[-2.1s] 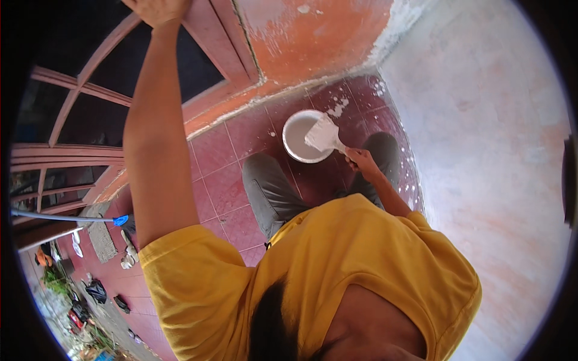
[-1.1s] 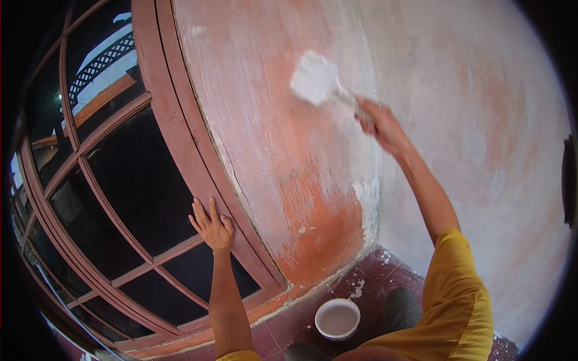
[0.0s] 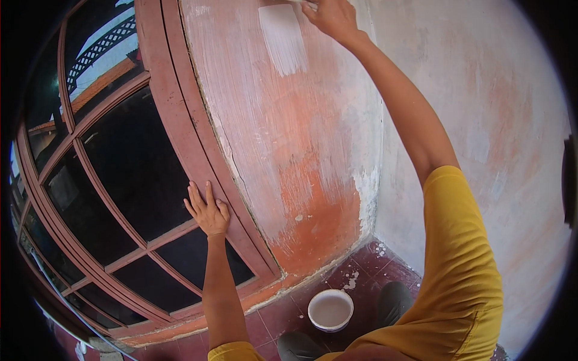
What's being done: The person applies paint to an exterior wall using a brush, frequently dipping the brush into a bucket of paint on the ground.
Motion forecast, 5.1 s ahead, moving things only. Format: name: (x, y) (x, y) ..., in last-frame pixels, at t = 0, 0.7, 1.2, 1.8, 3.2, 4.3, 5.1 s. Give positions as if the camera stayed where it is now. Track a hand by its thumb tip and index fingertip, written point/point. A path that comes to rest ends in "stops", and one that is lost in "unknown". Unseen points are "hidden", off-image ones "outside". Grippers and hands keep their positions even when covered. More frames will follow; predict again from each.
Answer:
wide paintbrush coated in white paint: (296, 2) (312, 109) (309, 127) (306, 148) (271, 55) hidden (336, 116)
right hand: (305, 9)/(307, 2) (328, 94)/(322, 87) unknown

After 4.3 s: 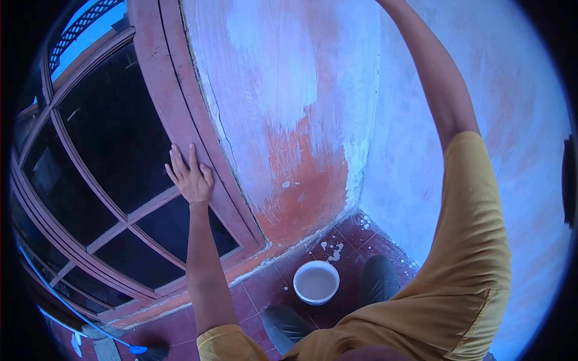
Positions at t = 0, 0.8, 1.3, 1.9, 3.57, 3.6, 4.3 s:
wide paintbrush coated in white paint: hidden (333, 81) outside (338, 97) outside outside outside
right hand: outside (352, 72)/(347, 64) (345, 0)/outside (358, 90)/(355, 85) outside outside (377, 2)/outside

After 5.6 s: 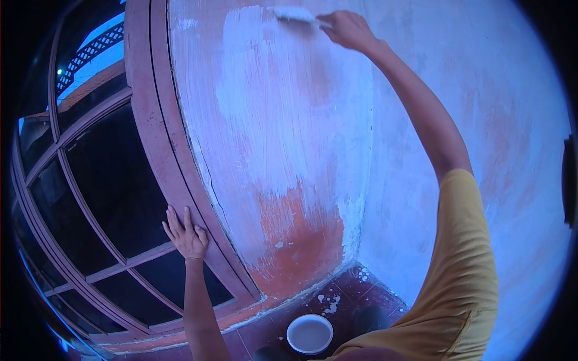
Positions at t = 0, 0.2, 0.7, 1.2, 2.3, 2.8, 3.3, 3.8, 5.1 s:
wide paintbrush coated in white paint: (300, 16) (316, 81) outside (297, 144) (267, 128) (234, 14) (247, 6) (249, 58) (213, 35)
right hand: (329, 25)/(323, 15) (342, 68)/(332, 61) outside (323, 125)/(313, 118) (294, 117)/(288, 106) (263, 20)/(260, 12) (280, 11)/outside (281, 49)/(274, 41) (243, 19)/(238, 10)

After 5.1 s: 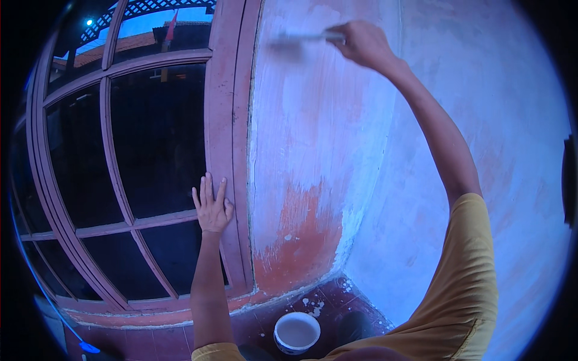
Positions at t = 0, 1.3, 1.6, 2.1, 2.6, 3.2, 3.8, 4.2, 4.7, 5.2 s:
wide paintbrush coated in white paint: (303, 38) (311, 72) (329, 2) (311, 57) (291, 127) (305, 48) (299, 130) (328, 75) (287, 224) hidden
right hand: (333, 37)/(330, 27) (343, 69)/(339, 60) (351, 14)/(348, 8) outside (321, 119)/(317, 110) (317, 54)/(319, 50) (323, 126)/(322, 117) (333, 83)/(334, 71) (310, 222)/(303, 216) (328, 96)/(327, 83)

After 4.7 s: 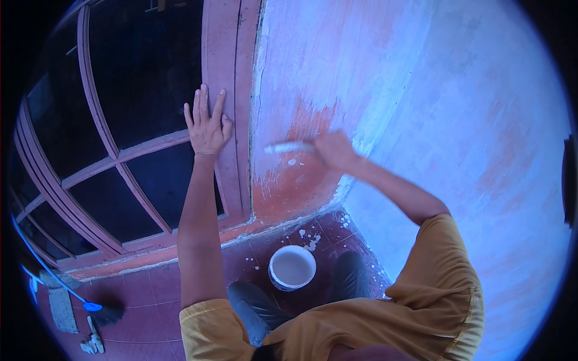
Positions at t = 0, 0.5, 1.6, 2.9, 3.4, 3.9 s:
wide paintbrush coated in white paint: (292, 146) hidden (319, 87) (308, 169) (332, 44) (278, 166)
right hand: (318, 146)/(311, 139) (358, 8)/outside (333, 118)/(333, 98) (332, 170)/(325, 160) (347, 69)/(349, 52) (302, 165)/(297, 159)

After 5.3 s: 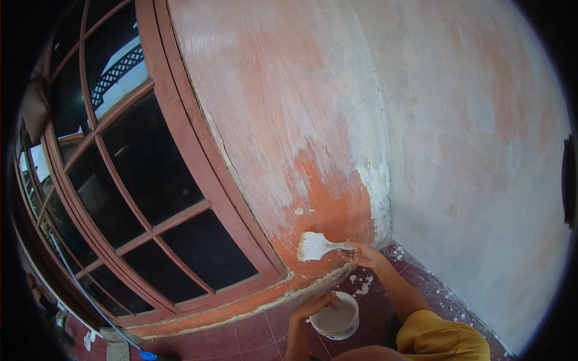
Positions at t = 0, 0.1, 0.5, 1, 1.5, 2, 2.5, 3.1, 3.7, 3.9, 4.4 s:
wide paintbrush coated in white paint: (323, 245) (327, 241) (334, 215) (322, 207) (310, 197) (293, 139) (321, 225) (284, 158) (293, 193) (296, 201) (293, 182)
left hand: (334, 292)/(338, 297) (324, 285)/(331, 289) (246, 288)/(249, 283) (245, 292)/(250, 286) (242, 294)/(245, 287) (241, 296)/(244, 290) (240, 296)/(243, 290) (239, 296)/(242, 290) (238, 300)/(240, 294) stops
right hand: (348, 237)/(343, 242) (350, 234)/(344, 239) (359, 208)/(351, 209) (286, 59)/(279, 47) (330, 211)/(315, 202) (308, 149)/(298, 144) (336, 233)/(322, 231) (300, 180)/(285, 175) (311, 211)/(298, 205) (314, 223)/(303, 219) (308, 196)/(297, 193)

